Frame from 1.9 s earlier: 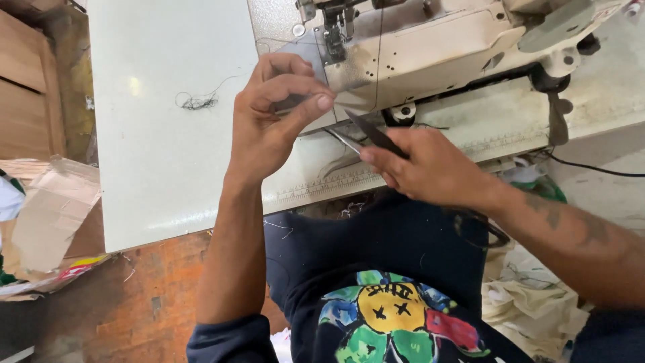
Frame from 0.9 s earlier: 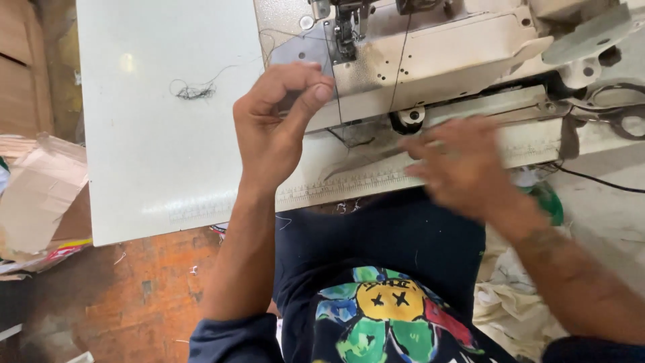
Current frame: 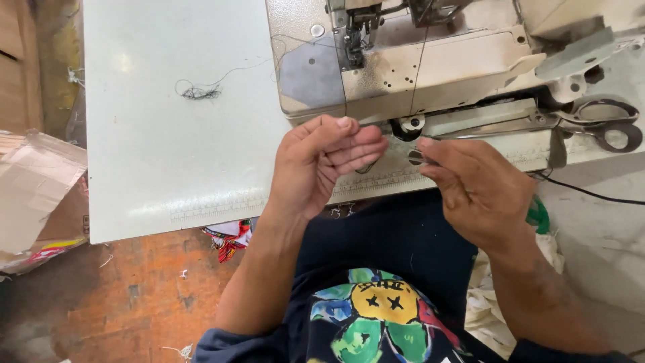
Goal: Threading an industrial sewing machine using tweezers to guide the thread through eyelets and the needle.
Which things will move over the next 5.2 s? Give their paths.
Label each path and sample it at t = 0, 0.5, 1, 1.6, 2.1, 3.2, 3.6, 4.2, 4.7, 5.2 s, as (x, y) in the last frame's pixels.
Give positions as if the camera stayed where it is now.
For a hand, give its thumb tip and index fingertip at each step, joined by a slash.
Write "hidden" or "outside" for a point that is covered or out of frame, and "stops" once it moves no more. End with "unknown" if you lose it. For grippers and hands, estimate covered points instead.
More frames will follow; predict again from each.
curved metal tweezers: (435, 165) (420, 170) (404, 169) (413, 61) hidden (404, 65) stops
strand of black sewing thread: (345, 103) (345, 109) (347, 111) (345, 96) (346, 95) (397, 84) (392, 86) (396, 88) (397, 86) (395, 82)
left hand: (349, 125)/(359, 128) (347, 127)/(366, 129) (353, 129)/(360, 133) (317, 46)/(321, 49) (320, 44)/(322, 49) (337, 59)/(332, 67) (334, 61)/(333, 76) (336, 59)/(334, 64) (336, 60)/(334, 70) (324, 78)/(336, 78)
right hand: (421, 168)/(427, 148) (420, 154)/(403, 150) (396, 152)/(389, 145) (402, 59)/(403, 70) (399, 44)/(396, 55) (443, 40)/(441, 67) (438, 34)/(441, 69) (447, 33)/(445, 70) (447, 38)/(443, 71) (441, 33)/(444, 64)

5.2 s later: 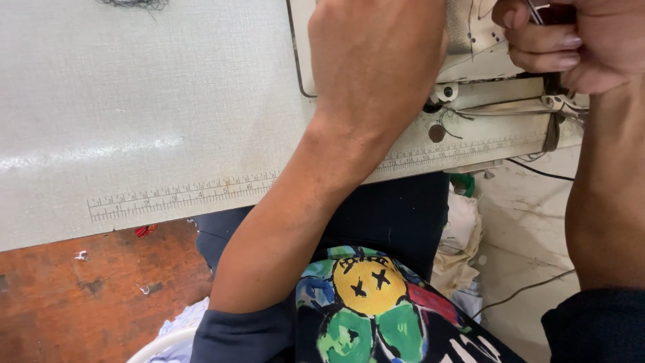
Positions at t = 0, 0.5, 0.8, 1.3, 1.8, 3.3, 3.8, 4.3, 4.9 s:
curved metal tweezers: (534, 14) (531, 14) (549, 55) (511, 54) (459, 52) (491, 143) (494, 140) (509, 59) (492, 11)
strand of black sewing thread: (471, 35) (471, 35) (473, 15) (445, 55) (420, 70) (456, 75) (437, 77) (451, 34) (419, 27)
left hand: (384, 10)/(416, 13) outside/(423, 24) outside (402, 76)/(415, 75) (393, 100)/(400, 99) (451, 133)/(421, 85) (453, 134)/(419, 82) (460, 52)/(449, 0) (442, 49)/outside
right hand: outside/(519, 20) outside/(519, 14) (526, 7)/(514, 38) (506, 133)/(502, 118) (419, 12)/outside (466, 139)/(469, 119) (469, 132)/(463, 117) (488, 56)/(485, 74) outside/(466, 15)

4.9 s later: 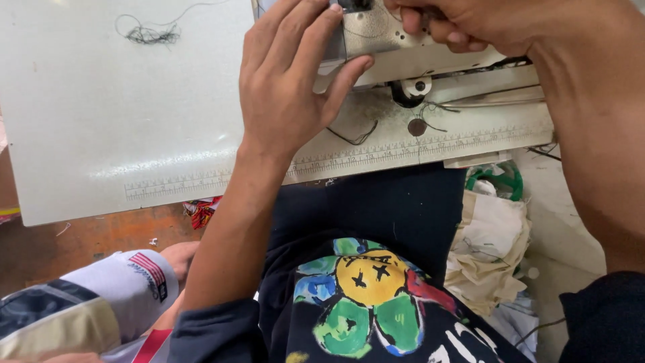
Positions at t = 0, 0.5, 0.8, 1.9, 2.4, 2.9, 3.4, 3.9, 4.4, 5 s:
curved metal tweezers: (433, 12) (431, 13) (431, 13) (460, 37) (464, 35) stops
right hand: outside/(410, 19) outside/(431, 38) (418, 0)/(433, 43) outside/(416, 41) outside/(420, 40) outside/(418, 42) outside/(418, 45) outside/(413, 45) outside/(412, 43) outside/(410, 43)

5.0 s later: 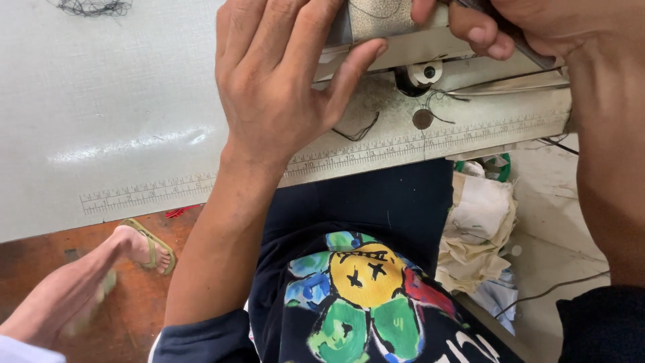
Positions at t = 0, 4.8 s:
left hand: (384, 35)/outside (369, 38)/outside

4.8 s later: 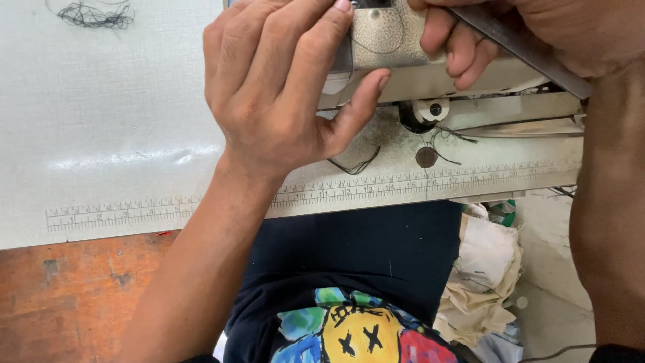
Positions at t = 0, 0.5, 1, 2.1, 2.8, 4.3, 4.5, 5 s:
curved metal tweezers: hidden hidden (502, 37) (502, 40) (501, 41) (501, 59) stops

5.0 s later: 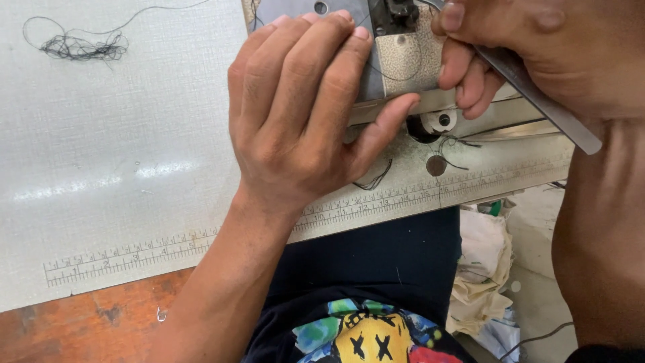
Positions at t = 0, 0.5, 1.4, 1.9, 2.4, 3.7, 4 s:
curved metal tweezers: (509, 69) (512, 71) (511, 72) (510, 70) (509, 68) (508, 133) (475, 150)
strand of black sewing thread: (401, 79) (400, 82) (398, 84) (396, 83) (392, 87) (413, 90) (467, 39)
left hand: (414, 95)/(363, 37) (414, 100)/(362, 40) (412, 102)/(360, 41) (411, 102)/(360, 41) (412, 103)/(360, 43) (430, 124)/(377, 49) (439, 162)/(413, 90)
right hand: outside/(437, 39) outside/(435, 32) (445, 4)/(430, 32) (438, 1)/(430, 49) (435, 2)/(423, 35) (449, 72)/(458, 91) (468, 158)/(462, 157)

